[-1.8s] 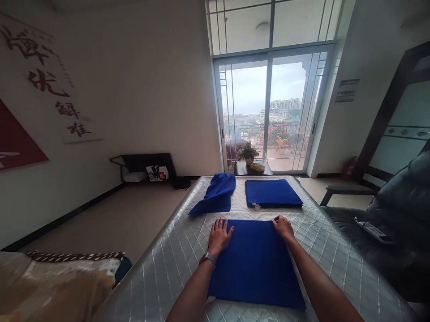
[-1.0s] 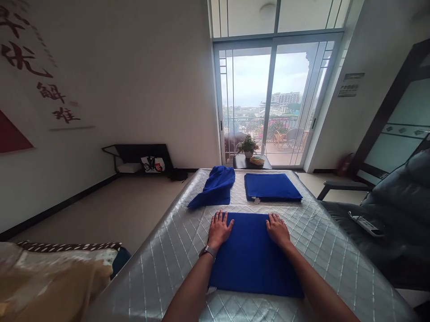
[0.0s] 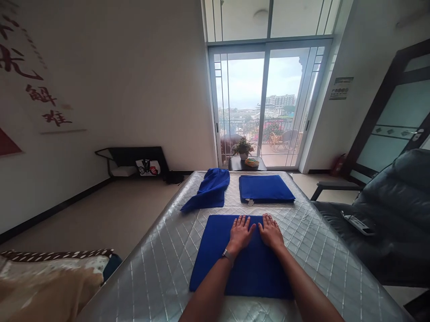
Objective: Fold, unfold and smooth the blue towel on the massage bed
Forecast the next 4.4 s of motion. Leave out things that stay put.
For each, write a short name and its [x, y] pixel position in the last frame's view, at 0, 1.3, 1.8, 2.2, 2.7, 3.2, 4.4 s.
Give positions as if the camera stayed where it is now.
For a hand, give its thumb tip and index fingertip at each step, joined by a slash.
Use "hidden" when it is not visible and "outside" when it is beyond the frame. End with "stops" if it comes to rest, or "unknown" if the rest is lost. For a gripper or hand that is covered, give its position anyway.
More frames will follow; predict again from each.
left hand: [254, 226]/[250, 217] [271, 240]/[267, 227] [218, 246]/[211, 233] [219, 246]/[210, 233] [274, 277]/[270, 252] [213, 280]/[205, 258] [279, 304]/[276, 272]
right hand: [260, 224]/[264, 215] [265, 239]/[264, 225] [263, 234]/[266, 223] [267, 264]/[269, 247] [268, 272]/[267, 254] [267, 272]/[269, 254] [275, 314]/[273, 289]

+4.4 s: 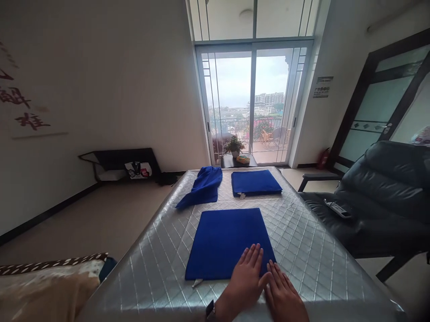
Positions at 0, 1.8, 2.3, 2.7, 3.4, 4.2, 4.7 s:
left hand: [266, 276]/[264, 252] [219, 257]/[222, 259] [241, 248]/[237, 233] [211, 251]/[204, 237] [213, 251]/[204, 237] [238, 232]/[231, 222] [211, 233]/[202, 224]
right hand: [264, 286]/[263, 268] [254, 248]/[259, 235] [254, 249]/[258, 235] [254, 249]/[259, 235] [253, 232]/[257, 221] [253, 232]/[256, 221] [253, 224]/[255, 216]

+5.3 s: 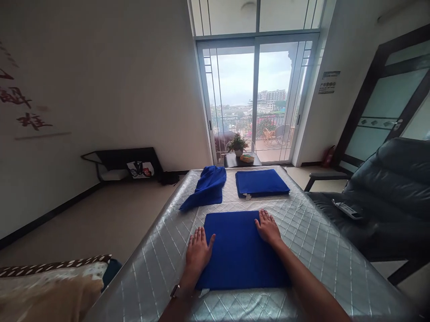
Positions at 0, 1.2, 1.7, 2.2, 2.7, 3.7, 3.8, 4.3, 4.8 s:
left hand: [214, 236]/[203, 228] [216, 222]/[207, 215] [218, 218]/[207, 214] [261, 221]/[258, 212] [222, 218]/[214, 211] [267, 221]/[263, 212] [259, 220]/[255, 212] [221, 221]/[212, 213] [240, 217]/[231, 210]

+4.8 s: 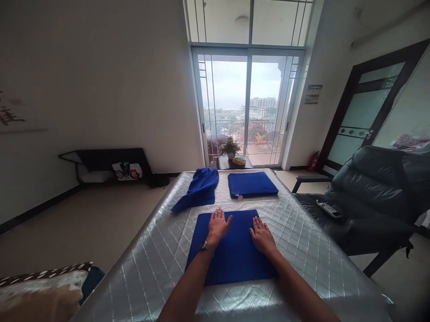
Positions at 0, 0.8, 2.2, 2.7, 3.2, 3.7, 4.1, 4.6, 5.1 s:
left hand: [232, 216]/[223, 210] [210, 239]/[202, 228] [207, 263]/[199, 248] [260, 264]/[258, 245] [210, 272]/[201, 253] [213, 270]/[200, 253] [263, 240]/[257, 228] [213, 241]/[205, 230] [213, 241]/[203, 230]
right hand: [251, 229]/[254, 218] [253, 228]/[254, 218] [258, 258]/[259, 242] [260, 265]/[260, 249] [260, 266]/[260, 249] [252, 238]/[255, 227] [257, 243]/[254, 229] [254, 240]/[255, 228] [249, 222]/[251, 213]

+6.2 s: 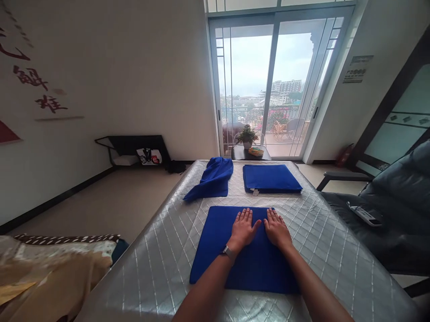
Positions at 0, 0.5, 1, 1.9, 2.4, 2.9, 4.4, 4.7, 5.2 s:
left hand: [258, 222]/[252, 211] [223, 216]/[215, 206] [243, 211]/[233, 203] [226, 216]/[217, 207] [256, 221]/[250, 210] unknown
right hand: [266, 221]/[268, 211] [264, 219]/[267, 209] [264, 217]/[267, 208] [266, 227]/[268, 215] [267, 235]/[269, 222] [268, 235]/[269, 222] [271, 267]/[274, 247] [269, 247]/[272, 232] [268, 247]/[271, 232]

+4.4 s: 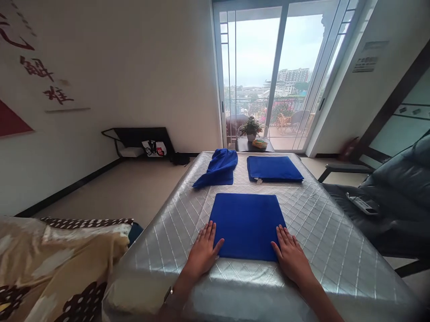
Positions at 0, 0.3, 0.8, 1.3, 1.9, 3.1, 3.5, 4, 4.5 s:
left hand: [222, 240]/[215, 222] [256, 234]/[249, 217] [245, 230]/[240, 215] [227, 233]/[219, 217] [269, 206]/[264, 197] [264, 201]/[259, 193] [240, 199]/[234, 193] [231, 199]/[224, 193] [242, 198]/[236, 191]
right hand: [273, 243]/[276, 228] [272, 227]/[274, 215] [270, 227]/[273, 215] [265, 204]/[269, 196] [268, 207]/[269, 197] [268, 203]/[269, 195] [267, 203]/[270, 195] [268, 206]/[270, 197] [269, 212]/[272, 203]

